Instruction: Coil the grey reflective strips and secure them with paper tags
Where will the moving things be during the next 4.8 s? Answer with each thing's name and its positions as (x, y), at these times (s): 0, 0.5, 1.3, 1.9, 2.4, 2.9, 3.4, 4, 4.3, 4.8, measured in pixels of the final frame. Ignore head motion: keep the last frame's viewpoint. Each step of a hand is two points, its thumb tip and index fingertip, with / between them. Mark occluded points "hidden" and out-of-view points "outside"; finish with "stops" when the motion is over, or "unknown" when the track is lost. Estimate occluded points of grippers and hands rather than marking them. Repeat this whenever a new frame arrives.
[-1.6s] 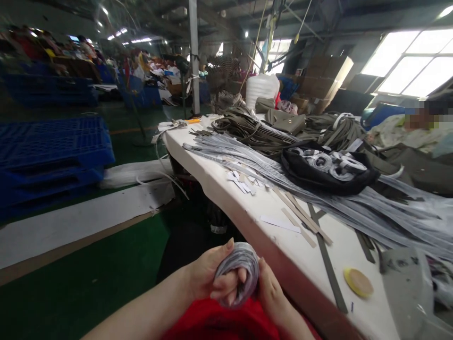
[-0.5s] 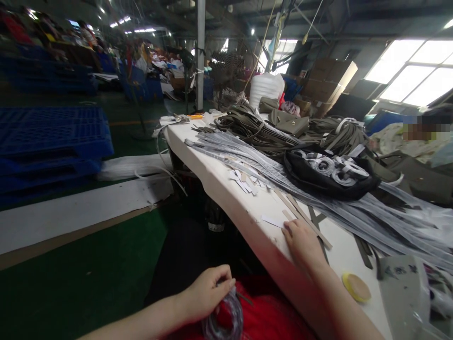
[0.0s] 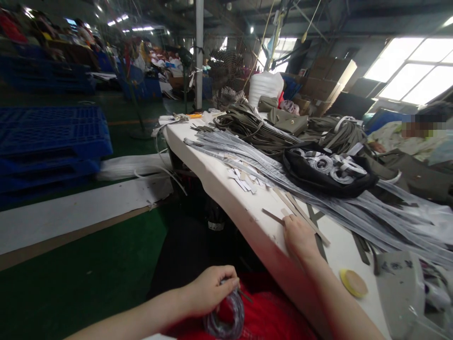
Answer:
coiled grey reflective strip: (225, 312) (226, 313) (226, 297) (233, 307) (234, 312) (229, 316) (235, 315) (233, 305) (257, 283) (280, 305)
white paper tag: (274, 217) (254, 258) (247, 279) (242, 295) (240, 299) (238, 298) (241, 299) (248, 295) (278, 297) (285, 313)
left hand: (243, 282)/(234, 294) (240, 271)/(239, 290) (241, 279)/(231, 295) (243, 296)/(234, 304) (241, 297)/(233, 305) (243, 291)/(234, 300) (245, 298)/(239, 288) (251, 309)/(244, 296) (275, 286)/(267, 278) (278, 306)/(277, 297)
right hand: (287, 224)/(284, 225) (270, 262)/(258, 273) (241, 311)/(237, 308) (245, 270)/(245, 295) (239, 284)/(238, 294) (246, 289)/(240, 294) (237, 300)/(240, 301) (253, 309)/(241, 300) (271, 323)/(265, 285) outside

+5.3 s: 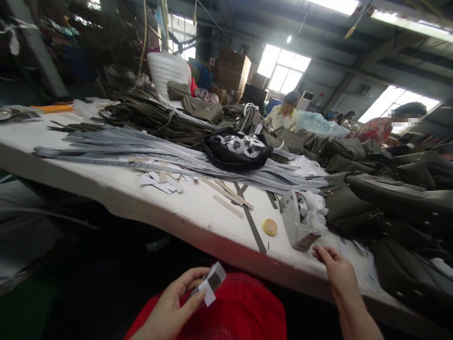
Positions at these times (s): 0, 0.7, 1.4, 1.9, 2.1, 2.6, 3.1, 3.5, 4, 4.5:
coiled grey reflective strip: (210, 282) (195, 276) (188, 266) (201, 248) (222, 172) hidden hidden hidden hidden hidden
white paper tag: (207, 292) (197, 280) (189, 270) hidden hidden hidden hidden hidden hidden hidden
long grey reflective strip: hidden hidden hidden hidden hidden (215, 172) (219, 173) (186, 183) (147, 220) (168, 257)
left hand: (210, 286)/(213, 274) (198, 281)/(198, 267) (190, 269)/(193, 263) (184, 269)/(191, 259) (181, 268)/(187, 264) (168, 279)/(171, 278) (172, 280)/(176, 279) (178, 264)/(185, 249) outside (156, 267)/(182, 275)
right hand: (318, 243)/(318, 246) (203, 286)/(214, 299) (187, 279)/(185, 286) (194, 265)/(191, 255) (223, 171)/(224, 171) (238, 178)/(240, 177) (247, 175)/(248, 175) (213, 185)/(212, 183) (212, 230)/(223, 223) (153, 215)/(154, 213)

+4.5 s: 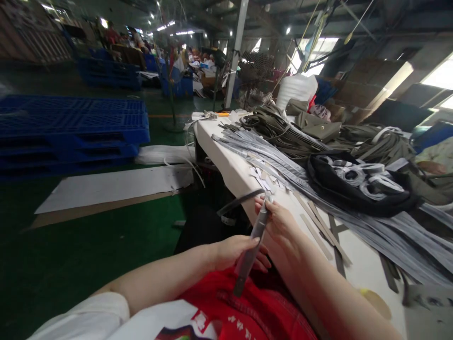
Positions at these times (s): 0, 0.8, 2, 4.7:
long grey reflective strip: (256, 236) (249, 263) (260, 244) (266, 260)
left hand: (261, 236)/(268, 257) (263, 257)/(257, 275) (256, 229)/(261, 231) (267, 265)/(254, 268)
right hand: (261, 200)/(261, 199) (250, 268)/(241, 249) (274, 256)/(265, 271) (279, 264)/(278, 264)

